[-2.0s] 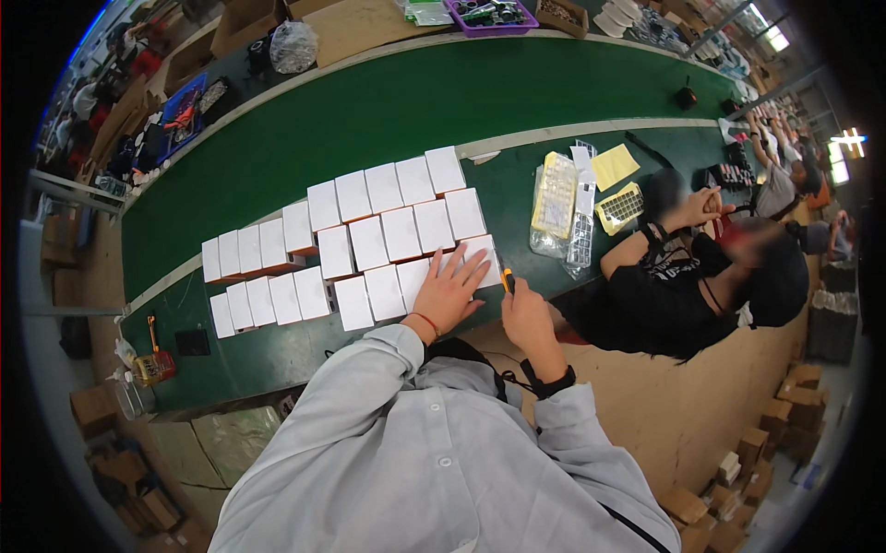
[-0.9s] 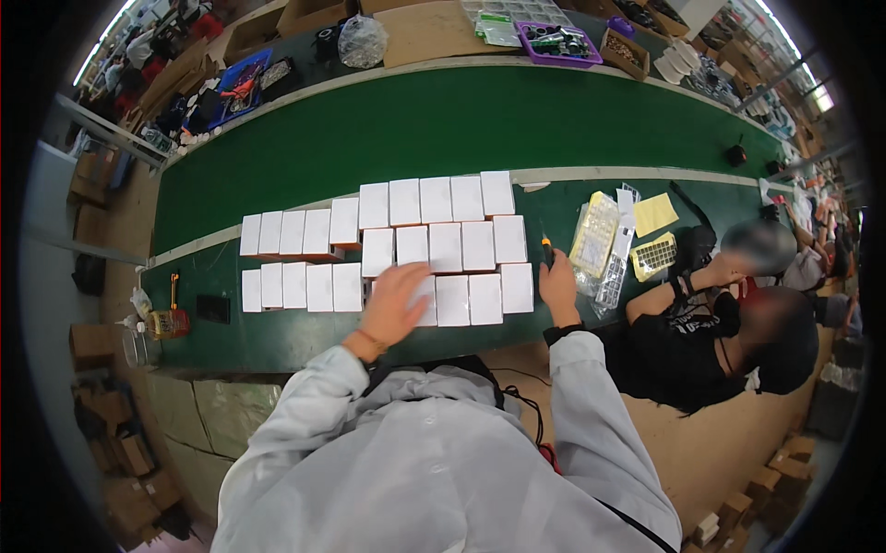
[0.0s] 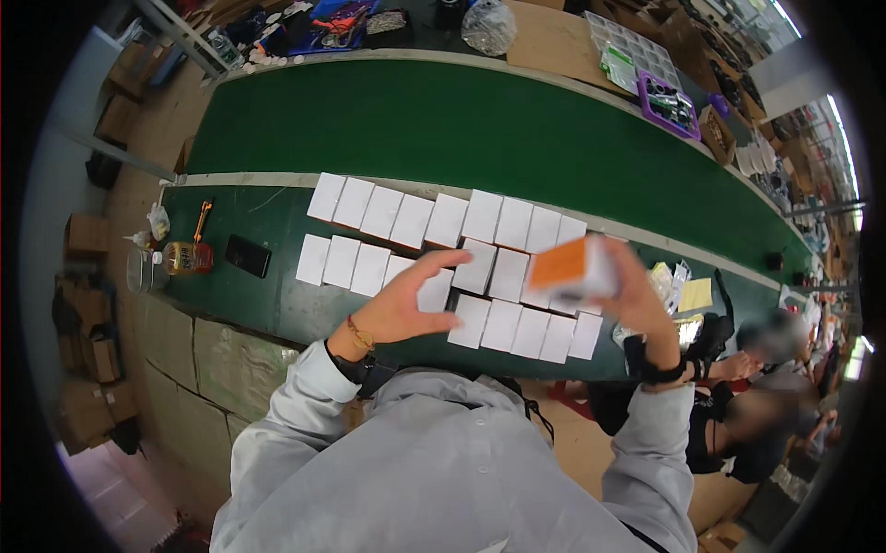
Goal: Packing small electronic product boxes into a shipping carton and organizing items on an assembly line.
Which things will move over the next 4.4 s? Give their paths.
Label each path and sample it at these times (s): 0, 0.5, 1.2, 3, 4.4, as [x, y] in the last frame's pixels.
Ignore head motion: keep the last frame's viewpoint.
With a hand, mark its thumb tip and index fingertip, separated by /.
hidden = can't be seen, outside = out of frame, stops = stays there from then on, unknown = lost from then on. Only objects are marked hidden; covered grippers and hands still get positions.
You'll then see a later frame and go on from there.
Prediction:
white and orange product box: [570, 270] [534, 335] [530, 371] [504, 102] [579, 133]
white and orange product box: [570, 232] [570, 232] [570, 232] [570, 232] [523, 348]
white protective wrapper: hidden hidden hidden [577, 139] [666, 156]
left hand: [458, 333]/[469, 260] [512, 375]/[539, 290] [486, 415]/[515, 350] [471, 129]/[485, 90] [528, 369]/[564, 308]
right hand: [587, 301]/[596, 245] [548, 344]/[539, 314] [556, 399]/[566, 378] [553, 152]/[552, 147] [548, 369]/[549, 308]

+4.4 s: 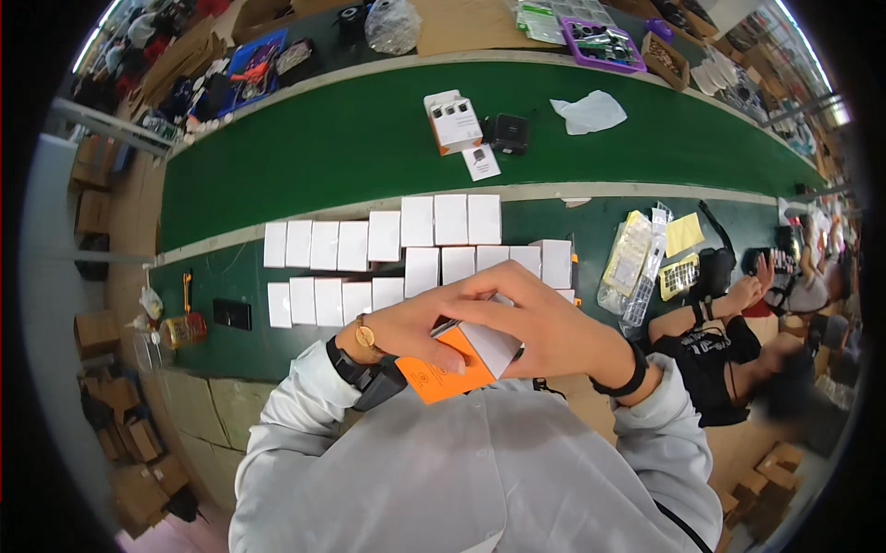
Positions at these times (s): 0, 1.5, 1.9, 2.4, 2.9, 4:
white and orange product box: [457, 357] [382, 142] [373, 148] [350, 138] [322, 148] [394, 135]
white protective wrapper: hidden hidden [402, 141] [410, 124] [407, 127] [506, 102]
left hand: [458, 380]/[500, 303] [392, 168]/[395, 103] [383, 179]/[377, 128] [353, 164]/[359, 116] [314, 172]/[317, 125] [377, 237]/[366, 207]
right hand: [489, 372]/[458, 316] [411, 140]/[407, 144] [433, 105]/[436, 113] [420, 106]/[430, 103] [393, 144]/[393, 141] [466, 224]/[499, 192]

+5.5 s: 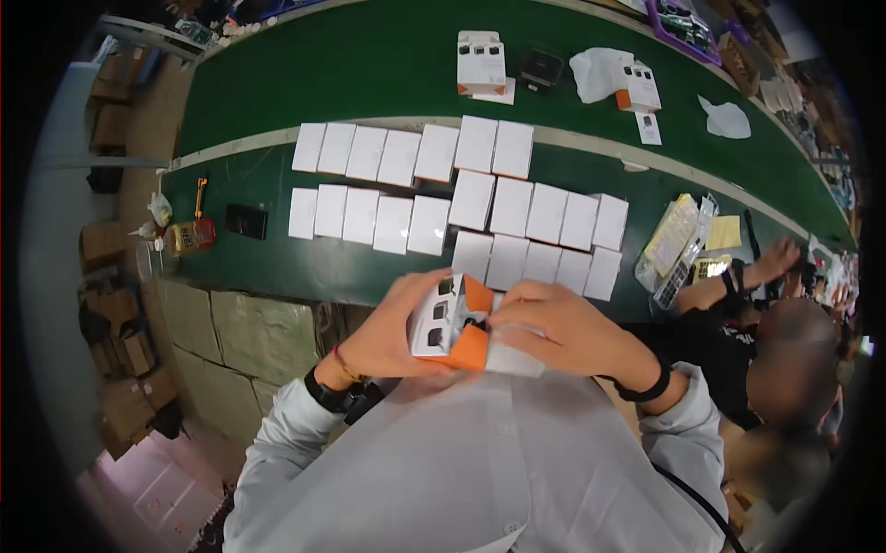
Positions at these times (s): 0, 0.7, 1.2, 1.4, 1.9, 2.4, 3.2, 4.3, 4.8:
white and orange product box: [451, 324] [403, 57] [370, 60] [350, 43] [364, 63] [367, 42] [367, 64] [424, 75] [424, 75]
white and orange product box: [611, 223] hidden hidden hidden hidden hidden hidden [609, 198] [492, 405]
white protective wrapper: hidden hidden [432, 55] [463, 50] [475, 50] [465, 50] [531, 43] stops
left hand: [449, 376]/[458, 280] [400, 92]/[397, 28] [360, 85]/[376, 45] [344, 66]/[367, 32] [349, 96]/[357, 48] [365, 79]/[367, 18] [378, 99]/[341, 55] [449, 279]/[458, 241] [481, 412]/[513, 337]
right hand: [504, 356]/[500, 328] [432, 57]/[433, 60] [431, 37]/[443, 28] [423, 50]/[431, 37] [466, 65]/[464, 55] [477, 19]/[480, 17] [457, 36]/[470, 32] [597, 197]/[634, 194] [525, 414]/[503, 378]

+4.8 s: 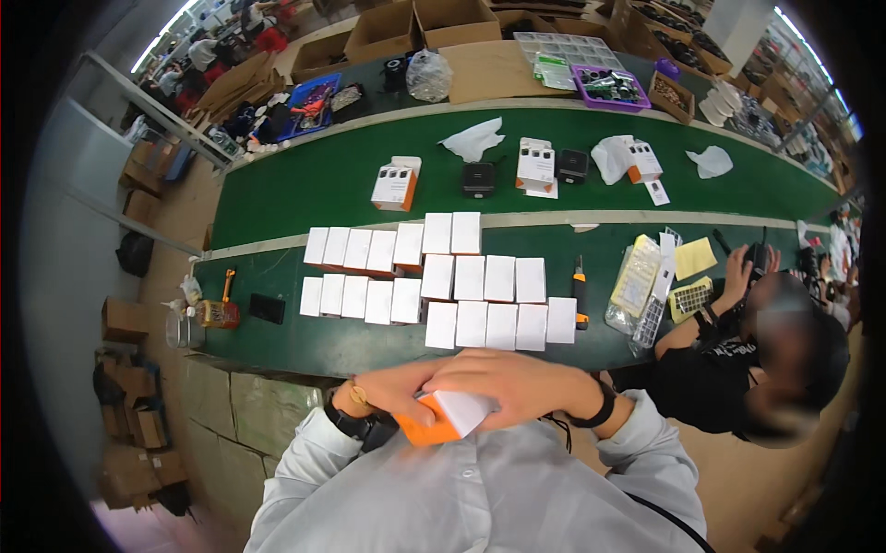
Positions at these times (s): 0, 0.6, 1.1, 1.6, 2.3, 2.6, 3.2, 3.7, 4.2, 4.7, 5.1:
white and orange product box: [446, 415] [383, 410] [286, 277] [305, 189] [275, 189] [295, 190] [340, 191] stops
white and orange product box: [530, 279] [530, 279] [530, 279] hidden hidden hidden hidden [520, 270] [423, 320] [383, 429] [395, 441]
white protective wrapper: hidden hidden hidden [361, 187] [394, 178] [387, 198] [440, 148] stops
left hand: [437, 422]/[468, 364] [386, 441]/[419, 375] [306, 295]/[285, 250] [325, 210]/[309, 174] [294, 198]/[297, 183] [312, 212]/[298, 184] [273, 252]/[267, 242] [320, 333]/[313, 315] [412, 358]/[415, 296] [420, 414]/[455, 373] [423, 454]/[458, 397]
right hand: [476, 420]/[440, 376] [419, 412]/[390, 384] [310, 281]/[317, 273] [343, 171]/[343, 175] [361, 196]/[360, 188] [360, 182]/[368, 181] [462, 214]/[469, 200] [512, 281]/[556, 261] [471, 346]/[453, 296] [457, 411]/[428, 380] [461, 454]/[449, 412]

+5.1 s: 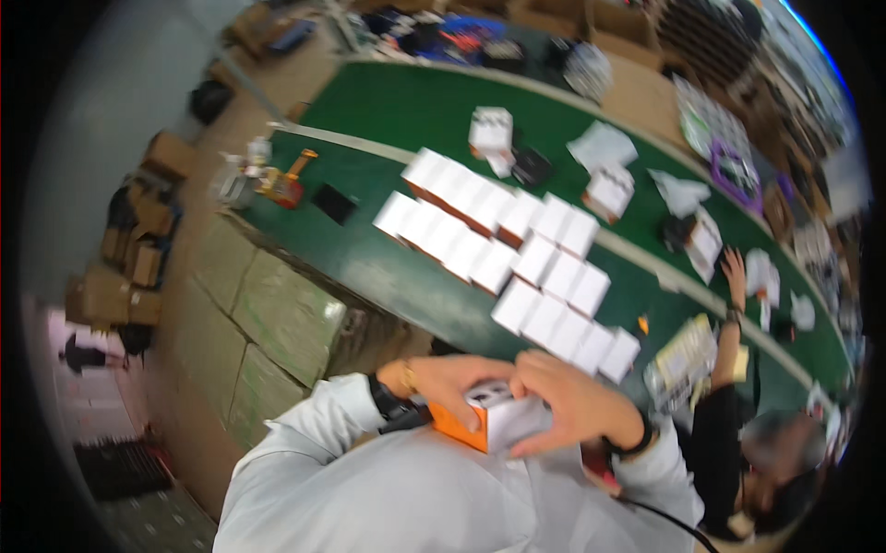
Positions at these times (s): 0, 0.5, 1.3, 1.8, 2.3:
white and orange product box: [485, 418] [457, 282] [438, 116] [399, 97] [410, 95]
white protective wrapper: hidden hidden [463, 116] [471, 111] [476, 84]
left hand: [473, 433]/[526, 388] [464, 314]/[470, 238] [438, 138]/[433, 100] [408, 107]/[418, 89] [411, 120]/[420, 82]
right hand: [518, 450]/[531, 404] [489, 311]/[493, 296] [474, 112]/[477, 112] [465, 118]/[469, 108] [487, 87]/[492, 78]

